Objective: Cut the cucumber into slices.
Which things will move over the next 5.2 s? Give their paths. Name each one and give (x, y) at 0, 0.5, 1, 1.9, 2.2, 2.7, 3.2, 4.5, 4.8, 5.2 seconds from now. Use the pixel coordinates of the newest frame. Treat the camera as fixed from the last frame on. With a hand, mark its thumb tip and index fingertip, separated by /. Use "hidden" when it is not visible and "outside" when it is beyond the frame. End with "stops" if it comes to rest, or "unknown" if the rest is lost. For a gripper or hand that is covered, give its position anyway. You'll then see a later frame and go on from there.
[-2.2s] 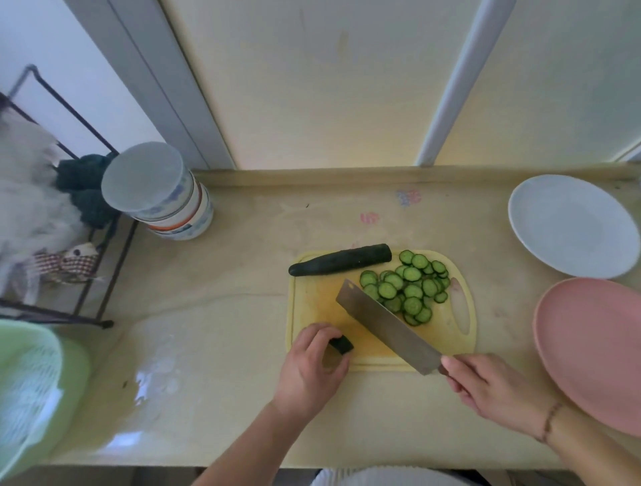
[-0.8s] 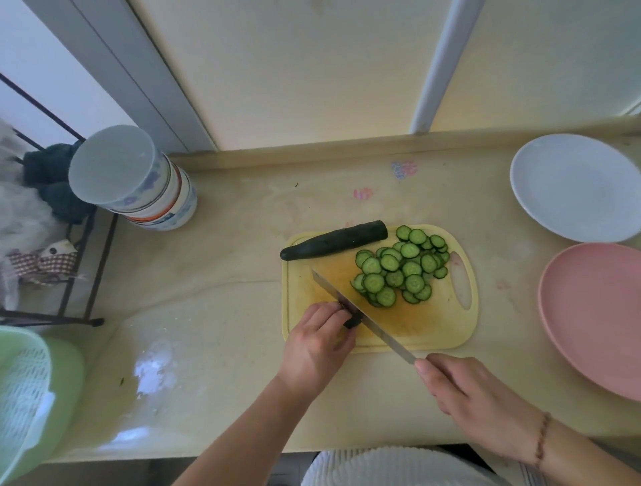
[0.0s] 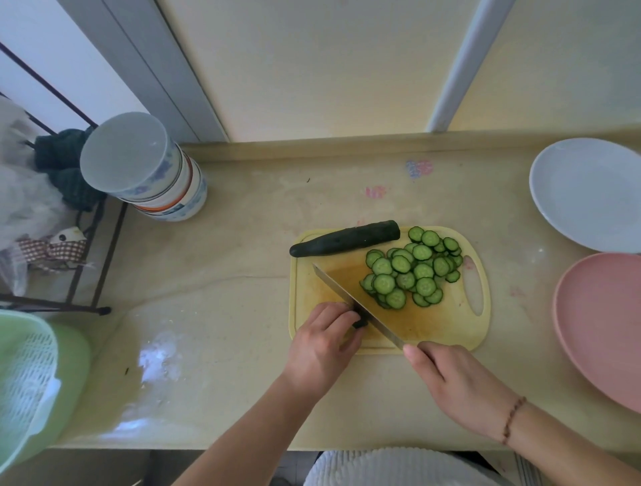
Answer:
cleaver with wooden handle: (365, 312) (366, 309) (360, 311) (358, 308) (354, 307) (360, 308) (348, 306) (358, 310) (352, 308) (354, 301)
right hand: (409, 346)/(429, 379) (414, 348)/(439, 381) (401, 343)/(422, 376) (403, 344)/(425, 379) (398, 334)/(420, 366) (405, 345)/(431, 380) (389, 337)/(405, 369) (404, 350)/(431, 381) (397, 343)/(420, 377) (398, 331)/(418, 361)

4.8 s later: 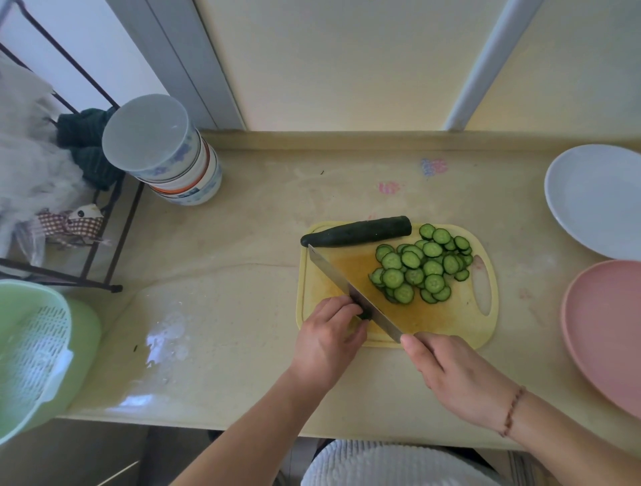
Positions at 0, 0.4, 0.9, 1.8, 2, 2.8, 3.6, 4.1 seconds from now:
cleaver with wooden handle: (362, 299) (364, 292) (360, 300) (367, 289) (392, 282) (402, 269) (527, 343) (468, 360)
left hand: (363, 318)/(359, 311) (363, 317)/(358, 310) (362, 316)/(359, 312) (364, 322)/(356, 313) (363, 320)/(352, 313) (478, 328)/(484, 309) (441, 275)/(442, 265) (359, 331)/(344, 306)
right hand: (405, 335)/(426, 370) (406, 323)/(424, 355) (407, 336)/(427, 371) (411, 325)/(437, 355) (446, 326)/(474, 354) (479, 348)/(490, 330) (579, 411)/(619, 424) (507, 391)/(526, 415)

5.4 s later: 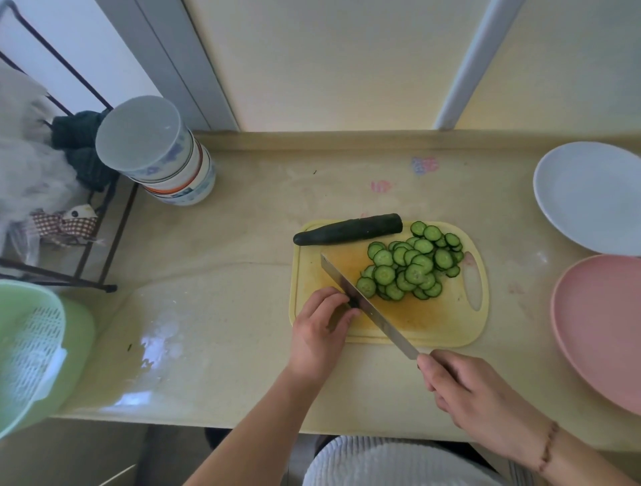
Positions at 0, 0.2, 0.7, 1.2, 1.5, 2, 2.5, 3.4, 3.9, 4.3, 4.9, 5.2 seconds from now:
cleaver with wooden handle: (375, 313) (374, 312) (355, 299) (362, 292) (362, 297) (359, 296) (344, 289) (378, 270) (433, 270) (435, 293) (440, 317) (444, 312)
short cucumber stub: (353, 302) (351, 302) (353, 303) (353, 302) (354, 304) (352, 303) (349, 300) (358, 294) (367, 288) hidden hidden hidden
left hand: (351, 310)/(344, 299) (352, 310)/(343, 300) (352, 310)/(344, 298) (347, 305)/(345, 297) (348, 305)/(344, 297) (348, 306)/(342, 298) (348, 306)/(343, 298) (363, 305)/(350, 286) (364, 296)/(359, 281) (352, 270)/(355, 255) (426, 278)/(421, 267) (434, 293)/(435, 265)
right hand: (422, 359)/(443, 389) (420, 355)/(438, 387) (394, 332)/(411, 366) (404, 333)/(423, 366) (405, 338)/(426, 369) (404, 336)/(424, 367) (380, 321)/(395, 354) (416, 316)/(424, 349) (480, 321)/(478, 359) (498, 352)/(509, 371) (470, 357)/(474, 333) (456, 338)/(472, 315)

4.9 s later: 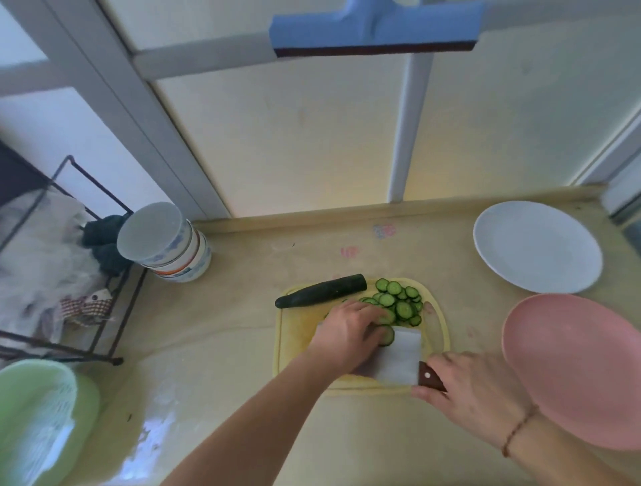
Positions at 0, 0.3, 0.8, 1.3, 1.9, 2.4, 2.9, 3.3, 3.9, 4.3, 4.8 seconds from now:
cleaver with wooden handle: (394, 361) (399, 356) (392, 355) (382, 394) (376, 352) (376, 333) (372, 329) (365, 336) (365, 321) stops
long cucumber half: (322, 292) (322, 292) (322, 292) (328, 290) (282, 343) (286, 355) (289, 363) (299, 377) stops
pile of cucumber slices: (391, 306) (391, 306) (391, 306) (391, 306) (378, 314) (381, 307) (383, 304) (380, 305) (386, 299) stops
left hand: (381, 328)/(381, 318) (391, 341)/(392, 315) (367, 316)/(377, 301) (331, 296)/(336, 272) (281, 353)/(283, 331) (283, 364)/(288, 343) (285, 373)/(293, 349) (304, 393)/(313, 363) (304, 385)/(313, 361) stops
right hand: (415, 394)/(429, 374) (407, 379)/(425, 358) (413, 385)/(434, 371) (440, 385)/(459, 406) (422, 344)/(451, 355) (417, 326)/(442, 345) (413, 329)/(448, 351) (403, 330)/(439, 350) (404, 318)/(433, 336) (404, 317)/(432, 333) (405, 323)/(426, 340)

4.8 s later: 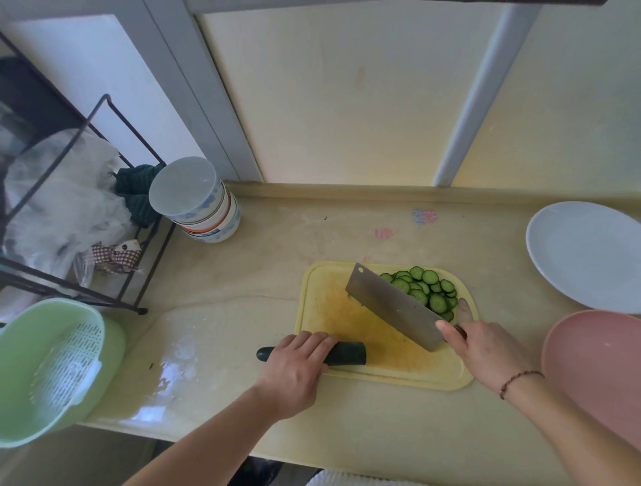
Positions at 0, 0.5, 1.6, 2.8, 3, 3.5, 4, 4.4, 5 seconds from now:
cleaver with wooden handle: (398, 309) (372, 324) (374, 323) (373, 325) (366, 318) (365, 313) (357, 307) (357, 303) (358, 309)
long cucumber half: (320, 354) (321, 331) (322, 337) (320, 339) stops
pile of cucumber slices: (420, 291) (406, 298) stops
left hand: (323, 366)/(336, 341) (321, 346)/(325, 314) (350, 337)/(357, 318) stops
right hand: (441, 320)/(457, 339) (410, 340)/(427, 375) (397, 361)/(415, 404) (404, 361)/(427, 406) (393, 348)/(408, 390) (392, 352)/(417, 390) (380, 339)/(397, 379) (379, 339)/(400, 379) (381, 347)/(406, 386)

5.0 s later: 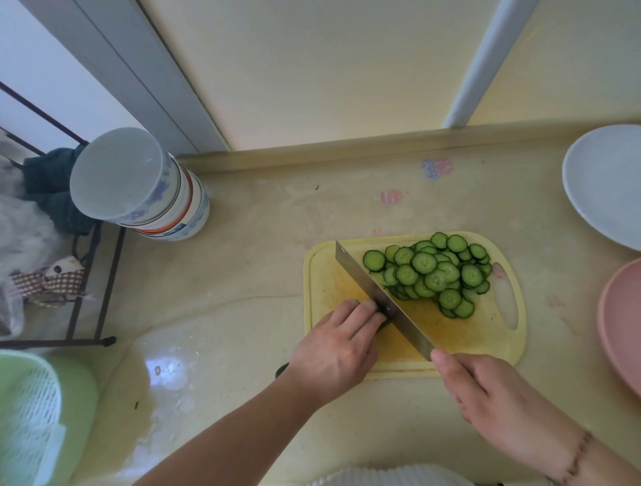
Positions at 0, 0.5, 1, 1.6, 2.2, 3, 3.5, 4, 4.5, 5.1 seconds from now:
cleaver with wooden handle: (389, 306) (379, 295) (381, 298) (376, 294) (371, 295) (370, 295) (364, 286) (402, 282) (415, 267) (514, 320)
long cucumber half: (335, 344) (335, 344) (335, 344) (334, 346) (333, 346) (332, 347) (331, 348) (331, 352) (347, 333) hidden
left hand: (371, 332)/(379, 312) (372, 333)/(378, 313) (371, 331)/(377, 313) (370, 330)/(374, 314) (370, 329)/(374, 313) (368, 331)/(372, 315) (371, 330)/(373, 315) (370, 344)/(376, 322) (508, 336)/(521, 293) (483, 315)/(502, 298)
right hand: (433, 357)/(466, 397) (420, 333)/(441, 377) (423, 346)/(451, 386) (413, 339)/(442, 378) (410, 338)/(436, 381) (410, 341)/(440, 382) (399, 323)/(421, 366) (464, 349)/(482, 378) (489, 337)/(500, 326) (521, 355)/(533, 345)

